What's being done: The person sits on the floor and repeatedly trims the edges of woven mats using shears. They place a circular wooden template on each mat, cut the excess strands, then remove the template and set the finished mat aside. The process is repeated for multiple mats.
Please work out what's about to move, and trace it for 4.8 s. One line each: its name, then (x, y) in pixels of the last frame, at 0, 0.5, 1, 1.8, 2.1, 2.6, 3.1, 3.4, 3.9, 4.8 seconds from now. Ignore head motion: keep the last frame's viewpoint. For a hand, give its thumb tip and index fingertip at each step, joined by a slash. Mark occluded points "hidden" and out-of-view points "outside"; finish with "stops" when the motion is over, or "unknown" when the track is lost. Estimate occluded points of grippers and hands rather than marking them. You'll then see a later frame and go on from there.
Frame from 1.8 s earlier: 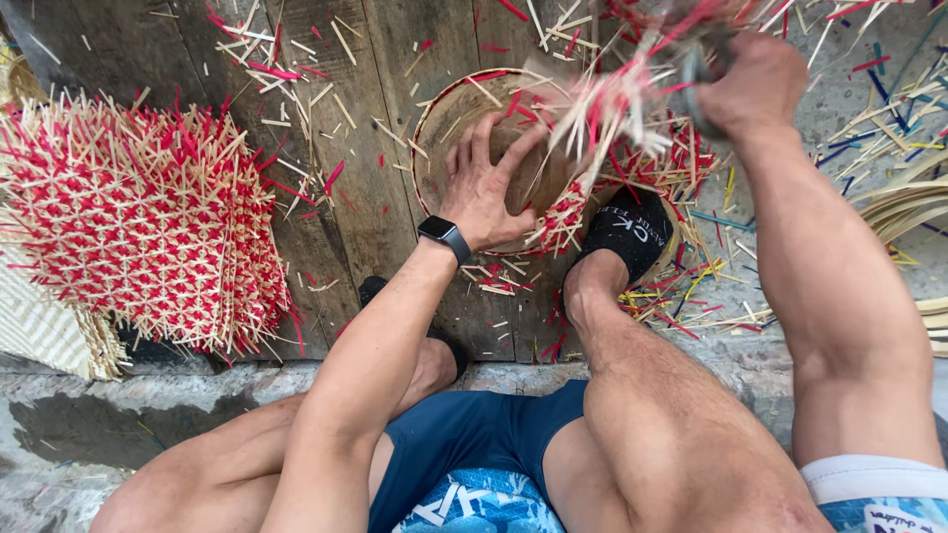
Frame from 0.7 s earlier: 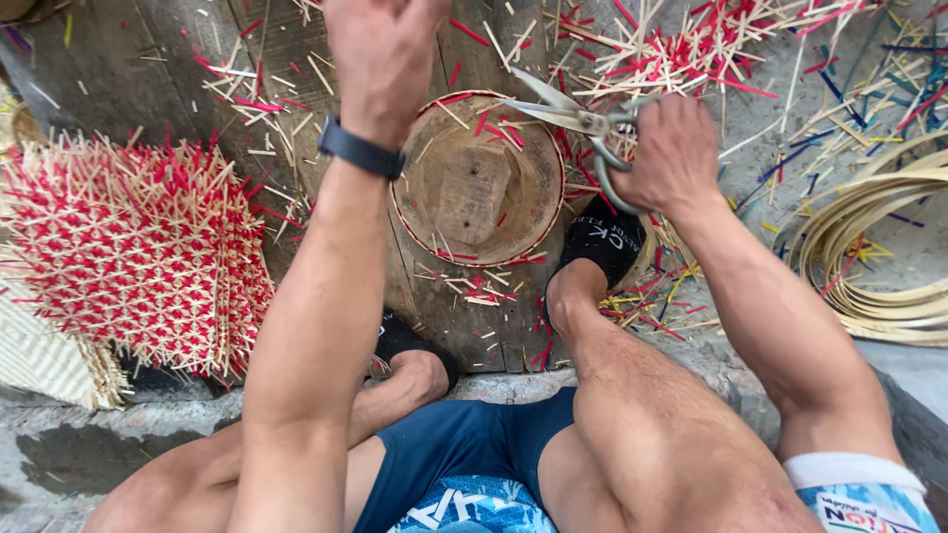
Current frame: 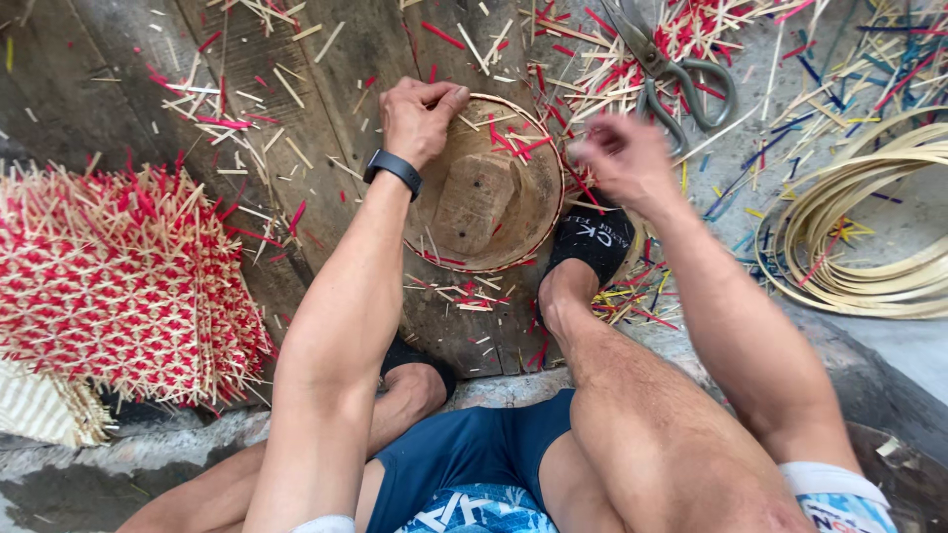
round wooden template: (477, 184) (477, 184) (474, 185) (478, 168) (479, 165) (439, 169) (556, 135) (657, 124) (664, 137) (452, 94)
round red woven tray with rim: (477, 184) (477, 184) (472, 187) (473, 175) (473, 173) (383, 204) (382, 161) (360, 155) outside hidden
left hand: (470, 84)/(457, 80) (418, 90)/(404, 76) (399, 159)/(388, 155) (461, 238)/(449, 218) (466, 238)/(449, 214) (398, 212)/(383, 172) (313, 166)/(332, 144) (302, 178)/(322, 172) (297, 32)/(292, 20) (304, 166)/(242, 143)
right hand: (579, 144)/(598, 124) (556, 171)/(568, 163) (559, 182)/(563, 182) (554, 196)/(551, 191) (551, 196)/(552, 180) (445, 213)/(477, 121) (596, 161)/(597, 122) (717, 148)/(681, 99) (710, 160)/(706, 101) (552, 142)/(540, 136)

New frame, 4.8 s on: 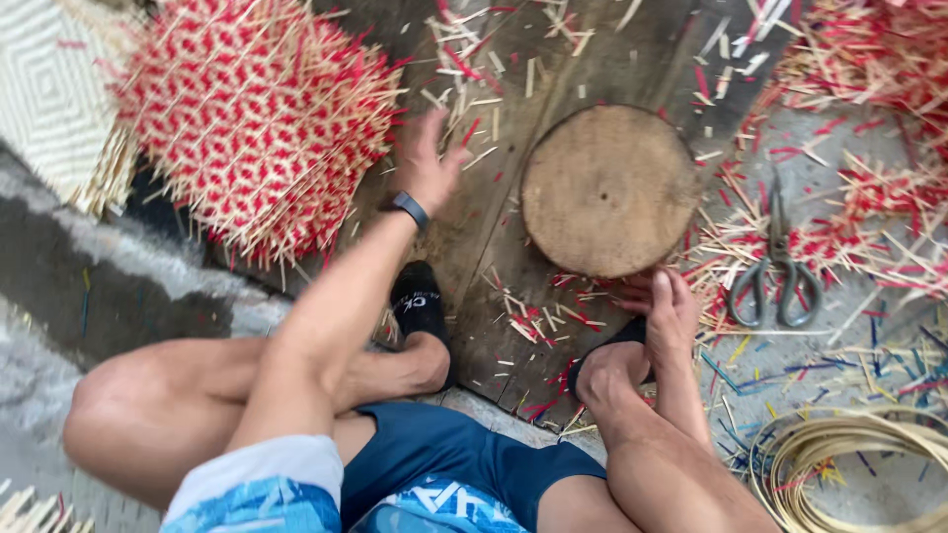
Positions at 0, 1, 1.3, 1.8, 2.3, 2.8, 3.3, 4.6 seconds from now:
red and cream woven mat: (244, 111) (319, 100) (355, 94) (605, 185) (619, 190) (622, 216) (615, 233) (615, 233)
left hand: (468, 156)/(443, 108) (353, 95)/(357, 98) (305, 29)/(310, 38) (569, 308)/(576, 288) (545, 281)/(624, 224) (536, 292)/(601, 240) (511, 290)/(577, 236) (526, 125)/(551, 157)
right hand: (658, 275)/(647, 264) (667, 278)/(657, 272) (670, 279)/(656, 273) (678, 258)/(684, 252) (688, 266)/(698, 261) (725, 320)/(746, 317) outside outside/(945, 314)

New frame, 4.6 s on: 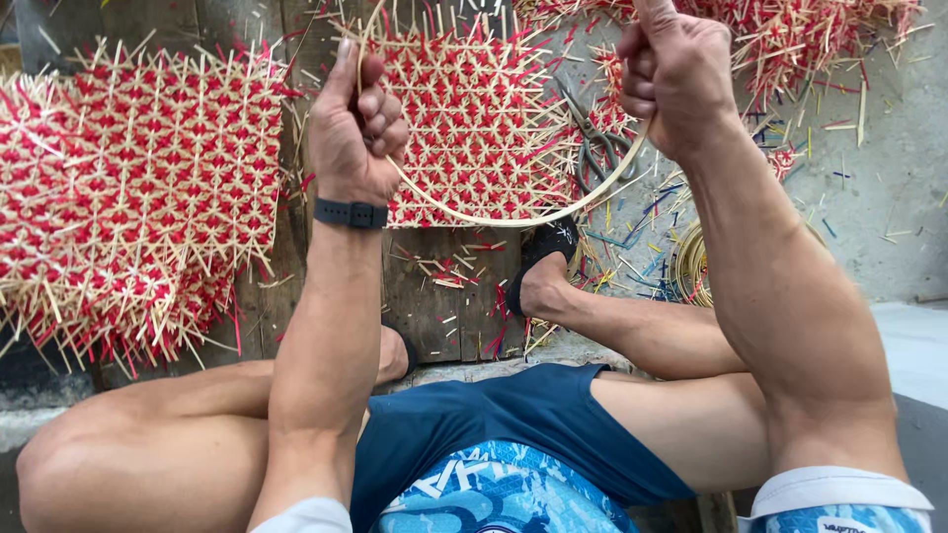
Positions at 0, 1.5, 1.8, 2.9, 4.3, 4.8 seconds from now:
thin bamboo hoop: (504, 96) (521, 196) (512, 68) (470, 128) (458, 153) (462, 153)
left hand: (344, 48)/(376, 69) (375, 76)/(403, 123) (340, 43)/(370, 71) (376, 116)/(371, 111) (392, 153)/(380, 147) unknown
right hand: outside/(645, 36) (578, 80)/(585, 60) (677, 66)/(621, 99) (550, 125)/(552, 112) (524, 133)/(530, 122) (464, 199)/(469, 143)

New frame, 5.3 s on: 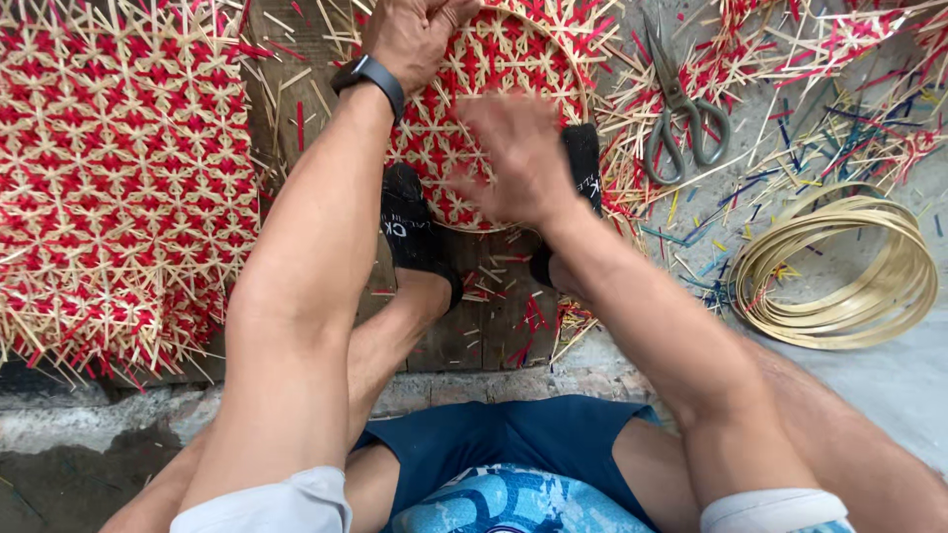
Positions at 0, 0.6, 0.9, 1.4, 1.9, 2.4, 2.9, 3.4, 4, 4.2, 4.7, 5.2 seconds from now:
large metal shears: (677, 107) (677, 107) (677, 107) (660, 97) (659, 153) (591, 167) (607, 145) (594, 119) (588, 111) (577, 119) (579, 115) (572, 112)
round wooden template: hidden hidden hidden (470, 125) (475, 130) (479, 134) (493, 147) (492, 152) (480, 160) (478, 163) (482, 171) (480, 170)
red and cream woven mat: (481, 116) (478, 114) (539, 84) (478, 117) (480, 130) (481, 134) (497, 147) (496, 153) (484, 163) (478, 166) stops
thin bamboo hoop: (486, 118) (480, 118) (550, 64) hidden hidden hidden hidden hidden hidden hidden hidden hidden
ragged strip of woven trimmings: hidden hidden hidden hidden hidden hidden hidden hidden hidden (558, 74) (601, 54) (629, 60)
left hand: outside (490, 30)/outside (512, 111)/(513, 32) (467, 189)/(440, 149) (500, 174)/(472, 76) (509, 173)/(485, 84) (520, 186)/(491, 94) (509, 199)/(502, 105) (485, 213)/(512, 130) (475, 215)/(515, 140) (513, 219)/(502, 130) (517, 204)/(482, 117)
right hand: (460, 162)/(471, 91) outside (907, 62)/(913, 55) (648, 142)/(676, 110) (637, 186)/(643, 180) (567, 204)/(576, 209) (612, 173)/(647, 152) (620, 130)/(647, 121) (601, 131)/(634, 114) (601, 132)/(625, 119) (606, 122)/(627, 115) (603, 125)/(623, 108)

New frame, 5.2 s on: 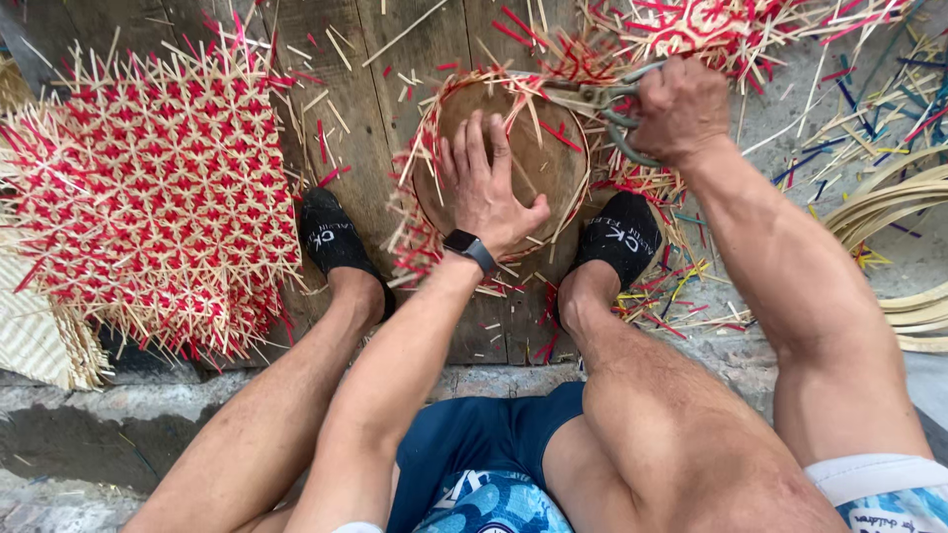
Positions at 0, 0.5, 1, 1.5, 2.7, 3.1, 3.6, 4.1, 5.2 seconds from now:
large metal shears: (600, 98) (610, 103) (609, 108) (603, 98) (621, 98) (598, 100) (601, 100) (600, 91) (926, 26)
round wooden template: (498, 166) (497, 169) (499, 173) (504, 176) (502, 167) (500, 167) (504, 171) (505, 174) (507, 145)
red and cream woven mat: (495, 166) (492, 169) (497, 173) (502, 174) (502, 167) (500, 167) (504, 171) (505, 174) (507, 145)
thin bamboo hoop: hidden hidden hidden hidden hidden hidden (504, 171) (505, 174) (507, 145)
ragged strip of woven trimmings: (659, 33) (630, 74) (640, 70) (621, 91) (605, 101) (617, 110) (636, 112) (625, 101) (779, 1)
left hand: (541, 198)/(492, 112) (536, 204)/(485, 122) (526, 206)/(468, 131) (514, 227)/(510, 128) (531, 233)/(545, 145) (520, 240)/(546, 153) (539, 215)/(512, 122) (528, 225)/(528, 133) (486, 137)/(427, 100)
right hand: (636, 107)/(658, 86) (636, 112)/(670, 90) (633, 101)/(651, 96) (624, 97)/(650, 98) (656, 90)/(677, 85) (645, 77)/(664, 83) (642, 71)/(651, 79) (658, 78)/(670, 89) outside

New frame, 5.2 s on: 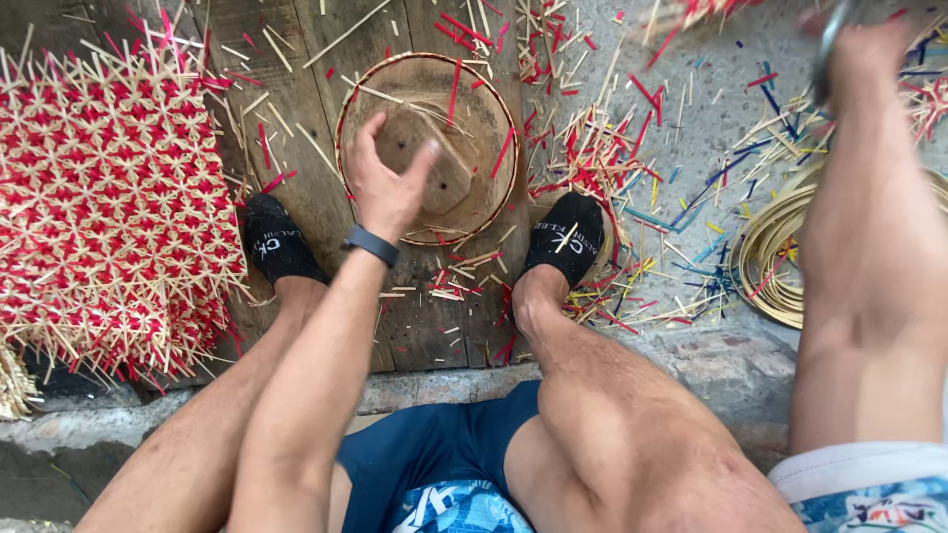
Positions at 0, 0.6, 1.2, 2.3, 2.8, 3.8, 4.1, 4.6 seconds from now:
large metal shears: (829, 41) (689, 89) stops
round wooden template: (428, 148) (428, 148) (453, 155) (427, 122) (566, 144) (470, 107) (431, 104) hidden
red and cream woven mat: (428, 148) (428, 148) (450, 155) (402, 129) (375, 97) hidden hidden hidden
red and cream woven mat: (107, 181) (107, 181) (107, 181) (107, 181) (107, 181) (107, 181) (107, 181) (396, 66)
thin bamboo hoop: (428, 148) (428, 148) (450, 155) (402, 129) (374, 93) hidden hidden hidden
ragged strip of woven trimmings: (704, 15) outside stops
left hand: (436, 142)/(376, 104) (482, 58)/(471, 47) (375, 153)/(369, 150) (386, 185)/(384, 174) (328, 127)/(352, 102) (371, 77)/(390, 88) (262, 135)/(177, 95) (425, 204)/(444, 173)
right hand: (800, 3)/(801, 8) (527, 161)/(534, 165) (537, 184)/(538, 182) (516, 171)/(551, 117) (595, 142)/(567, 122) (583, 111)/(520, 105) (525, 152)/(516, 140) (577, 107)/(545, 108)

